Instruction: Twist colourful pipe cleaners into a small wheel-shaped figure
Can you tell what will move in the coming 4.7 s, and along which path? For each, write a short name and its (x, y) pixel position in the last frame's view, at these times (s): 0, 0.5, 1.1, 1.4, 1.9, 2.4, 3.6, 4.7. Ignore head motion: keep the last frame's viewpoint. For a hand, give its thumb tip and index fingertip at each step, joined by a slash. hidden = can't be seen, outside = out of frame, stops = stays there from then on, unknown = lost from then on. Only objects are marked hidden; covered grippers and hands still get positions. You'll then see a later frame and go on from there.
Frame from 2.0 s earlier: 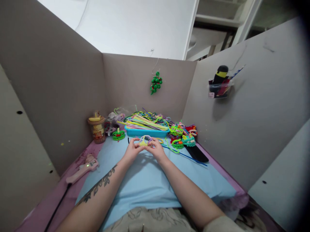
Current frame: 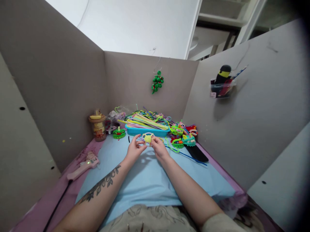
left hand: (147, 146)/(140, 136) (142, 148)/(142, 136) (142, 147)/(141, 135) (144, 146)/(141, 142) (149, 148)/(148, 145) (147, 146)/(145, 145) (146, 147)/(140, 137) (143, 142)/(139, 137)

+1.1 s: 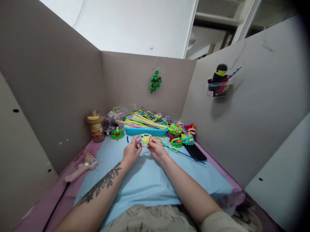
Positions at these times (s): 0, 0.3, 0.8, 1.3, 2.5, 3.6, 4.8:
left hand: (141, 147)/(140, 135) (143, 146)/(139, 142) (148, 148)/(147, 145) (146, 146)/(144, 145) (145, 147)/(138, 137) (142, 142)/(138, 137) (141, 141)/(138, 138)

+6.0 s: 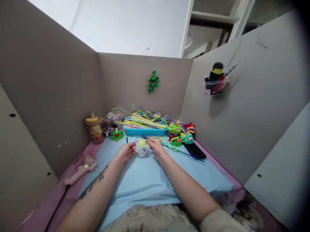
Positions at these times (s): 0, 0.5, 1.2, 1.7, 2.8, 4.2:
yellow and lilac pipe cleaner wheel: (141, 147) (141, 152) (141, 150) (139, 139) (139, 150) (138, 153)
left hand: (136, 143)/(136, 146) (130, 148)/(134, 147) (134, 148)/(137, 143) (138, 142)/(137, 140) (138, 143)/(136, 141) (133, 146)/(137, 145)
right hand: (147, 140)/(147, 143) (149, 146)/(147, 145) (147, 146)/(145, 147) (146, 142)/(145, 139) (146, 143)/(145, 140) (153, 124)/(150, 123)

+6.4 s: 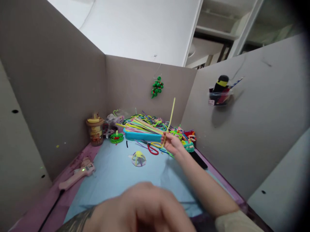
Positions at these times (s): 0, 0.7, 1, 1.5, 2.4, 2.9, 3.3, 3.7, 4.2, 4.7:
yellow and lilac pipe cleaner wheel: (139, 159) (140, 159) (141, 159) (140, 158) (142, 145) (143, 151) (143, 151) (144, 154) stops
yellow pipe cleaner: (170, 121) (166, 164) (193, 127) (167, 161) (170, 164) stops
right hand: (165, 133)/(165, 133) (163, 136)/(164, 135) (186, 132)/(188, 127) (147, 153)/(145, 150) (151, 147)/(147, 144) (146, 151)/(143, 150) (146, 151)/(145, 153) stops

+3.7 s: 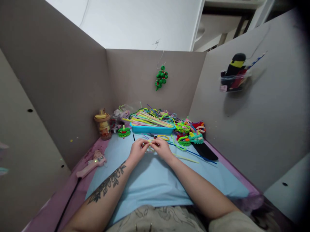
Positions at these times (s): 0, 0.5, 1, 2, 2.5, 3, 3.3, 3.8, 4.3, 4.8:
left hand: (149, 144)/(149, 145) (149, 146)/(149, 145) (148, 146)/(147, 146) (149, 145)/(150, 142) (152, 144)/(149, 138) stops

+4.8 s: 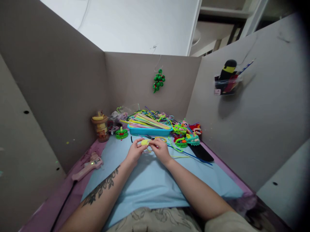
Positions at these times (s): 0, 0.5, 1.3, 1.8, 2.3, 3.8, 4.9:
yellow pipe cleaner: (172, 157) (174, 159) (173, 158) (174, 158) (173, 159) (173, 158) (160, 134)
right hand: (150, 144)/(148, 144) (150, 146)/(146, 146) (150, 145)/(148, 146) (150, 146)/(150, 148) (150, 146)/(150, 149) (149, 146)/(147, 146) (159, 136)/(159, 136)

